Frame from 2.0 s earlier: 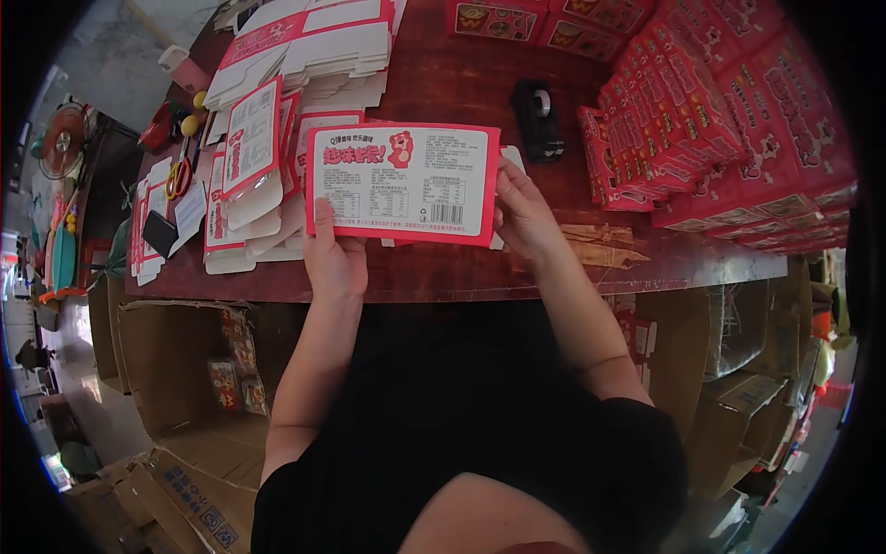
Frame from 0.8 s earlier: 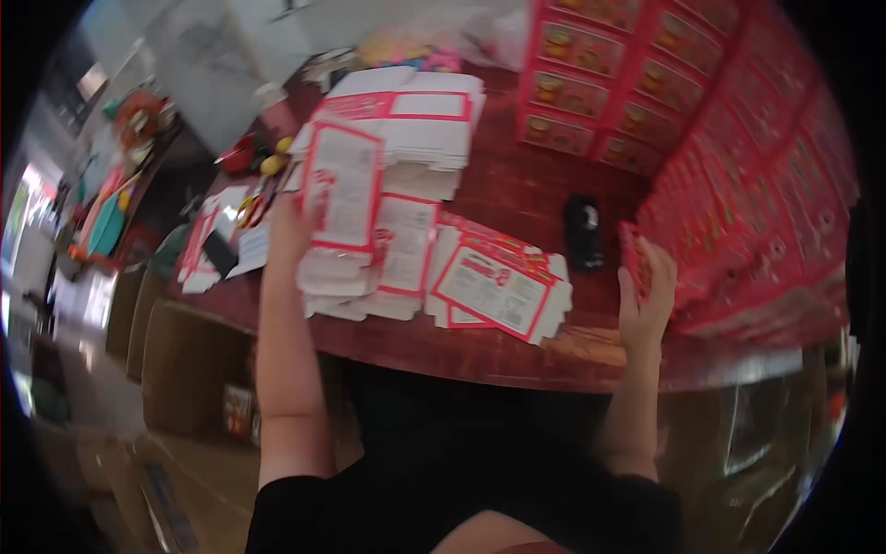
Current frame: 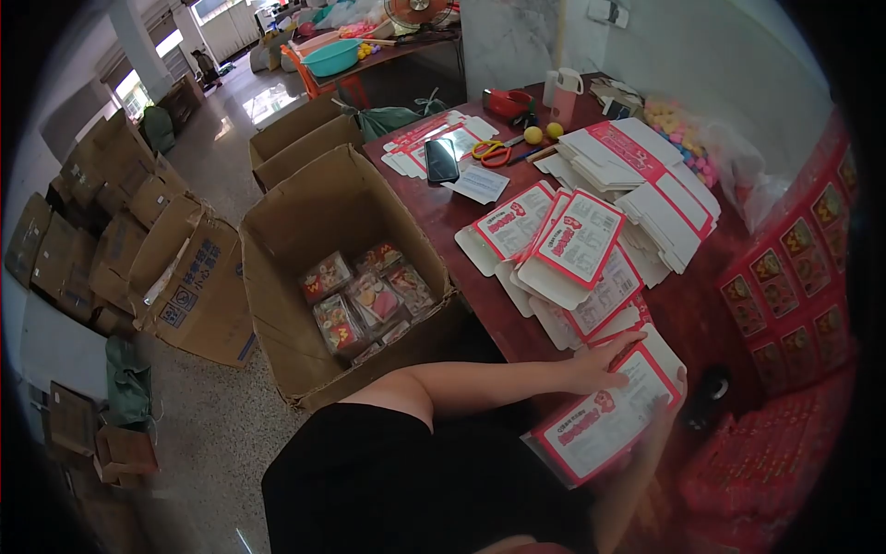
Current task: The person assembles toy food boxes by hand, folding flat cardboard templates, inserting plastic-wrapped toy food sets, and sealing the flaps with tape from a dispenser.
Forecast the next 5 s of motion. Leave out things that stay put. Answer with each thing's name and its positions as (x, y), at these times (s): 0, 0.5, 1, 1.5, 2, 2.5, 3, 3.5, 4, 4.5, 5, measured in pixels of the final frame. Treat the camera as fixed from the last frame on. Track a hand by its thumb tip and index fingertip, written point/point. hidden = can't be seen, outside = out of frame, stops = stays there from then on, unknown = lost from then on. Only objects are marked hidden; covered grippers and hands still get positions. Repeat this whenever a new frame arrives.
pink toy food box: (606, 411) (599, 416) (592, 417) (589, 416) (654, 348) (615, 411) (590, 424) (595, 429) (592, 430) (598, 428) (591, 385)
left hand: (626, 382)/(645, 337) (630, 358)/(635, 350) (640, 356)/(638, 350) (625, 368)/(624, 364) (616, 296)/(605, 291) (636, 385)/(623, 379) (618, 364)/(614, 357) (637, 368)/(632, 359) (626, 371)/(625, 374) (619, 372)/(616, 368) (609, 316)/(603, 313)
right hand: (680, 381)/(686, 367) (667, 388)/(670, 377) (661, 383)/(658, 379) (663, 388)/(650, 383) (610, 418)/(624, 405) (657, 413)/(666, 391) (653, 402)/(656, 394) (662, 392)/(665, 391) (650, 410)/(652, 402) (713, 433)/(714, 429) (707, 417)/(708, 416)

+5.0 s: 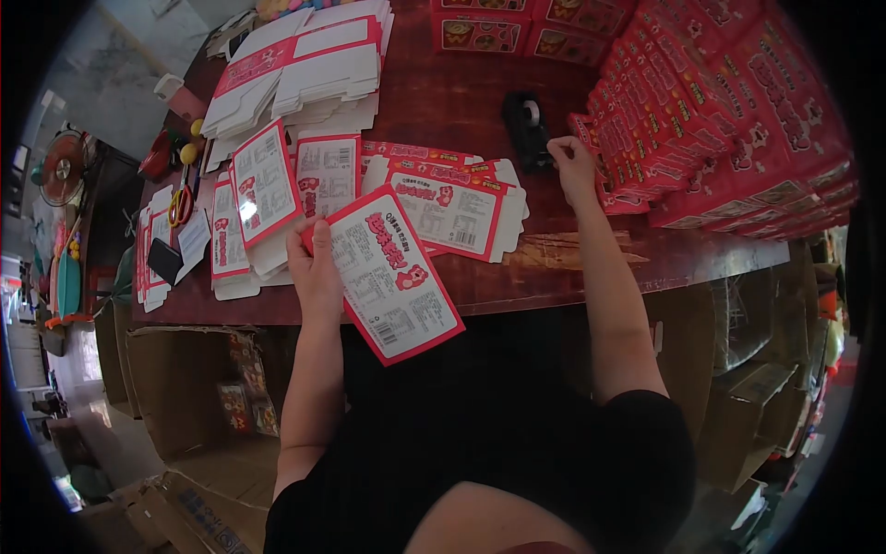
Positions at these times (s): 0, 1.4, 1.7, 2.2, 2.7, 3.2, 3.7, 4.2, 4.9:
pink toy food box: (385, 277) (400, 290) (372, 224) (368, 213) (365, 200) (372, 205) (378, 207) (376, 193) (723, 83)
left hand: (318, 223)/(320, 222) (397, 222)/(392, 214) (286, 227)/(278, 215) (290, 238)/(298, 222) (291, 236)/(297, 220) (295, 240)/(303, 223) (298, 240)/(305, 220) (359, 237)/(336, 213) (287, 188)/(232, 174)
right hand: (549, 145)/(550, 143) (418, 210)/(399, 201) (550, 141)/(550, 135) (552, 146)/(552, 144) (551, 161)/(548, 163) (497, 199)/(493, 181) (468, 197)/(481, 150) (490, 215)/(523, 143) (760, 112)/(771, 104)

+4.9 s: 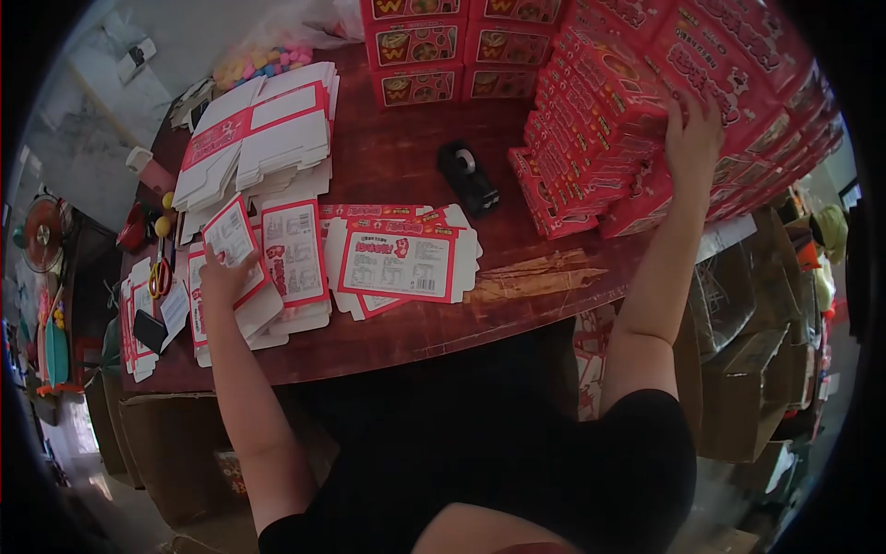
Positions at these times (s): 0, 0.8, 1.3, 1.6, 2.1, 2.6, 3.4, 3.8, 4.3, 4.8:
pink toy food box: (233, 247) (365, 327) (388, 346) (388, 343) (386, 350) (328, 257) (379, 356) (383, 365) (374, 370) (376, 371)
left hand: (258, 256)/(206, 246) (363, 285)/(339, 263) (363, 279)/(347, 267) (358, 265)/(355, 263) (364, 304)/(363, 279) (305, 272)/(294, 272) (351, 304)/(343, 288) (350, 296)/(333, 285) (341, 296)/(344, 298) (334, 301)/(339, 300)
right hand: (680, 101)/(690, 90) (377, 251)/(394, 200) (404, 250)/(401, 242) (404, 242)/(401, 237) (409, 262)/(408, 258) (396, 285)/(393, 238) (409, 266)/(403, 252) (407, 269)/(406, 257) (406, 263)/(402, 261) (416, 263)/(409, 245)

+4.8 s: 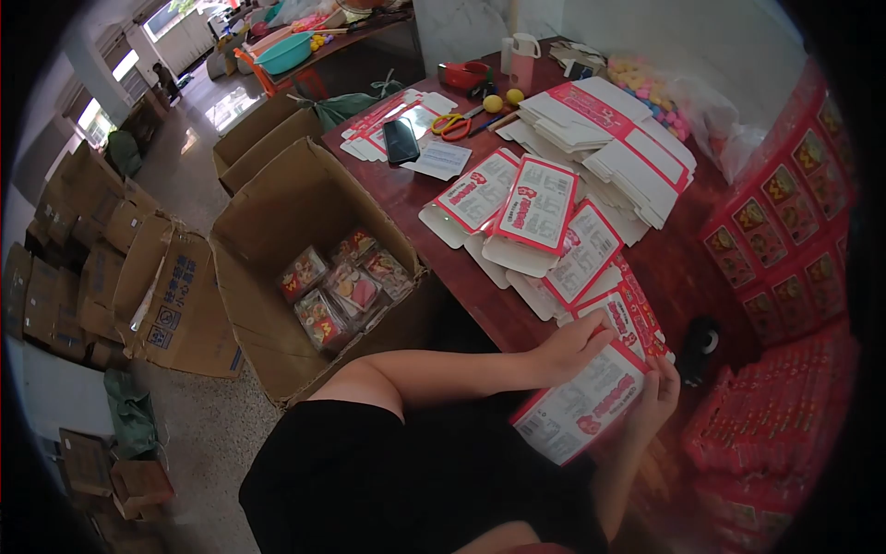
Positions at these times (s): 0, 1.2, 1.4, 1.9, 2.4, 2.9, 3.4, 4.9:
pink toy food box: (581, 400) (560, 348) (563, 349) (580, 372) (588, 372) (613, 309) (614, 305) (667, 343)
left hand: (612, 333)/(607, 333) (569, 267)/(569, 275) (572, 269)/(571, 275) (628, 334)/(620, 329) (635, 336)/(628, 333) (582, 262)/(582, 256) (578, 261)/(580, 260) (631, 357)/(645, 336)
right hand: (653, 371)/(661, 356) (706, 380)/(705, 379) (688, 387)/(685, 386) (640, 366)/(654, 322) (649, 340)/(630, 323) (702, 373)/(701, 374) (706, 382)/(704, 382) (644, 392)/(714, 366)

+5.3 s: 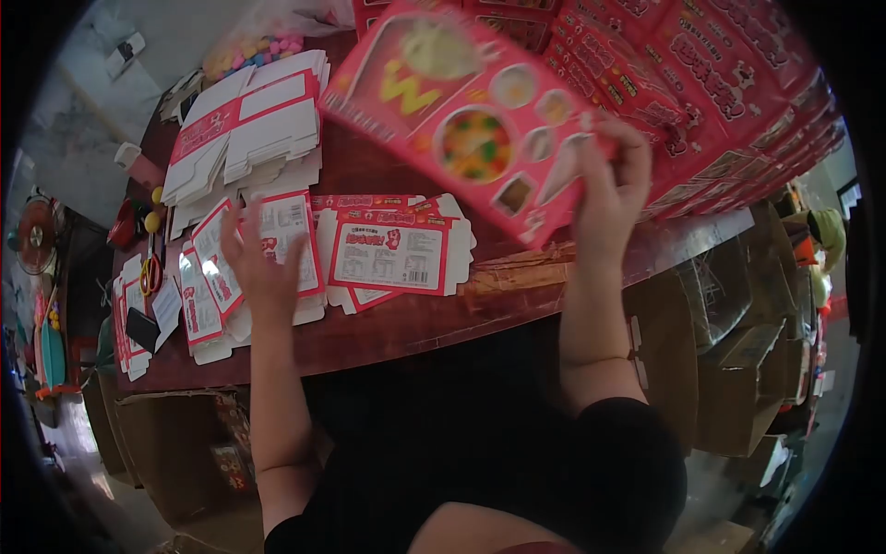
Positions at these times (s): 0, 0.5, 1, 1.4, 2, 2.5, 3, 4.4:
pink toy food box: (464, 118) (629, 58) hidden hidden hidden hidden hidden hidden
pink toy food box: (221, 256) (227, 257) (268, 275) (366, 311) (370, 346) (376, 340) (357, 315) (384, 355)
left hand: (315, 237)/(259, 201) (223, 261)/(190, 265) (247, 275)/(244, 258) (347, 284)/(305, 253) (342, 286)/(326, 279) (352, 278)/(349, 268) (302, 277)/(301, 270) (338, 297)/(321, 292)
right hand: (584, 140)/(600, 121) (678, 72)/(708, 75) (493, 147)/(536, 65) (389, 259)/(394, 221) (389, 249)/(386, 240) (393, 235)/(389, 238) (428, 218)/(410, 206) (405, 257)/(400, 251)

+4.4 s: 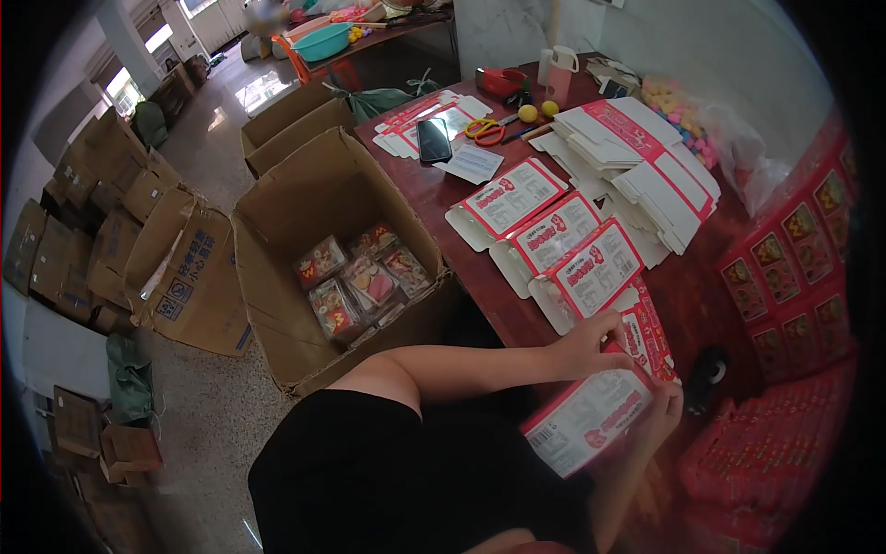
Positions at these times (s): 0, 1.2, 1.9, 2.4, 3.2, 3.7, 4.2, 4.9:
pink toy food box: (588, 415) (576, 355) (571, 354) (585, 364) (596, 390) (623, 318) (618, 294) (641, 328)
left hand: (624, 360)/(620, 343) (595, 277)/(587, 284) (582, 273)/(582, 281) (614, 295)/(609, 296) (638, 363)/(635, 359) (589, 270)/(590, 260) (569, 264)/(574, 260) (592, 284)/(597, 277)
right hand: (656, 390)/(658, 383) (723, 422)/(727, 414) (712, 404)/(710, 405) (684, 404)/(686, 401) (649, 369)/(638, 347) (706, 401)/(704, 402) (690, 413)/(688, 414) (679, 380)/(705, 358)

